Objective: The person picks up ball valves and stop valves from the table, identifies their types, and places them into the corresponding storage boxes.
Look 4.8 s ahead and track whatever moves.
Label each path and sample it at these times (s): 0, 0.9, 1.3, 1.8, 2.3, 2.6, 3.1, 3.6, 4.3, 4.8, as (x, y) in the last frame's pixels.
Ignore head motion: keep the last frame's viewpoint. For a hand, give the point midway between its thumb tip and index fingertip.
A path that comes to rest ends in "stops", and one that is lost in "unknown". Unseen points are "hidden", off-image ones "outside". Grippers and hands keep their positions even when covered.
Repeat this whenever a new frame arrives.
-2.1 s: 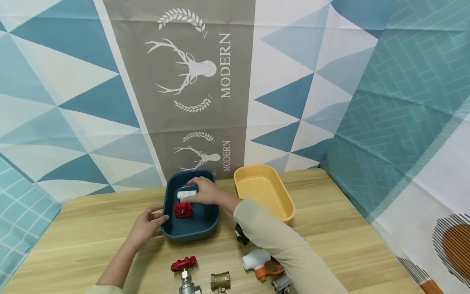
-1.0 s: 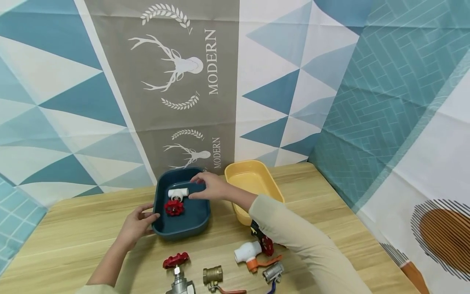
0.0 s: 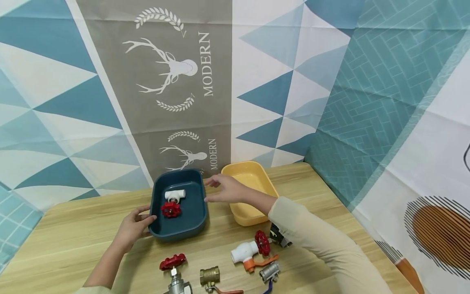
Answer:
right hand: (200, 193) (213, 199) (221, 202) (235, 208) (244, 215) (249, 218) (257, 223) (266, 224) (274, 228) (271, 232)

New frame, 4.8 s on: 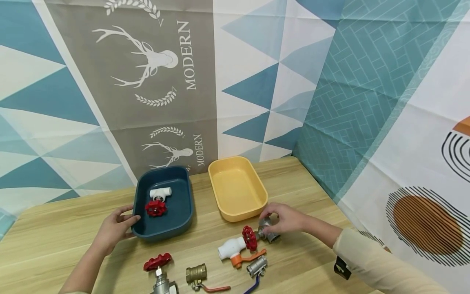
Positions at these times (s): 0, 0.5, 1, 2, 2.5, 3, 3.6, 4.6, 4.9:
right hand: (258, 228) (255, 235) (257, 241) (258, 242) (258, 243) (258, 242) (259, 243) (258, 239) (257, 237)

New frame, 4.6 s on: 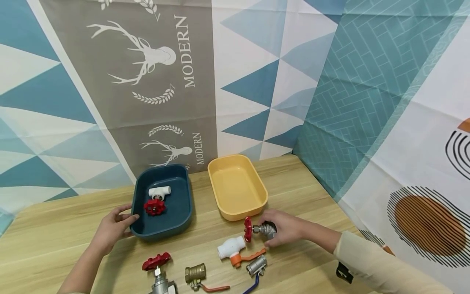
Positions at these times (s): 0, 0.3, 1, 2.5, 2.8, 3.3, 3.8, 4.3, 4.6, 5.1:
steel stop valve with red handwheel: (260, 229) (258, 228) (254, 225) (239, 217) (235, 215) (229, 214) (222, 211) (218, 209) (215, 208) (211, 206)
right hand: (258, 238) (257, 237) (252, 234) (236, 226) (232, 225) (226, 223) (219, 220) (215, 218) (212, 217) (208, 216)

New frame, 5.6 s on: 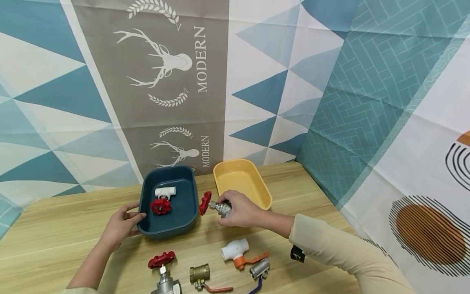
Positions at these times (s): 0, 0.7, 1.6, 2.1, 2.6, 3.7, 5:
steel stop valve with red handwheel: (216, 206) (211, 205) (205, 203) (202, 201) (199, 200) (193, 199) (187, 195)
right hand: (212, 215) (207, 214) (201, 211) (198, 210) (194, 207) (188, 206) (183, 204)

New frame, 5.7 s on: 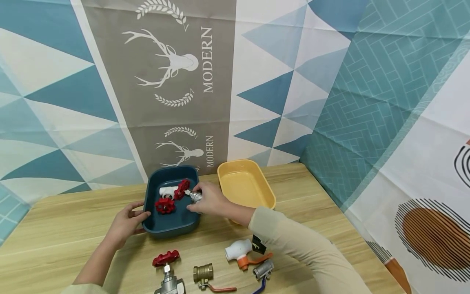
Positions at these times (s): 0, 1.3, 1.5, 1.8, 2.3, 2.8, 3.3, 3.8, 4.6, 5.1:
steel stop valve with red handwheel: (189, 193) (186, 192) (185, 193) (184, 191) (182, 191) (183, 190) (179, 189) (177, 189) stops
right hand: (185, 201) (182, 201) (180, 200) (180, 198) (178, 198) (177, 198) (174, 197) (172, 197) (168, 197) (166, 196)

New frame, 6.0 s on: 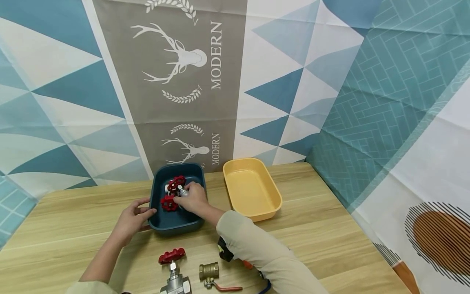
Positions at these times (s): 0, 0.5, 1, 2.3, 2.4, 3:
steel stop valve with red handwheel: (181, 189) (181, 189) (181, 195) (187, 203) stops
right hand: (173, 196) (174, 196) (174, 201) (178, 193) (181, 191) (192, 193)

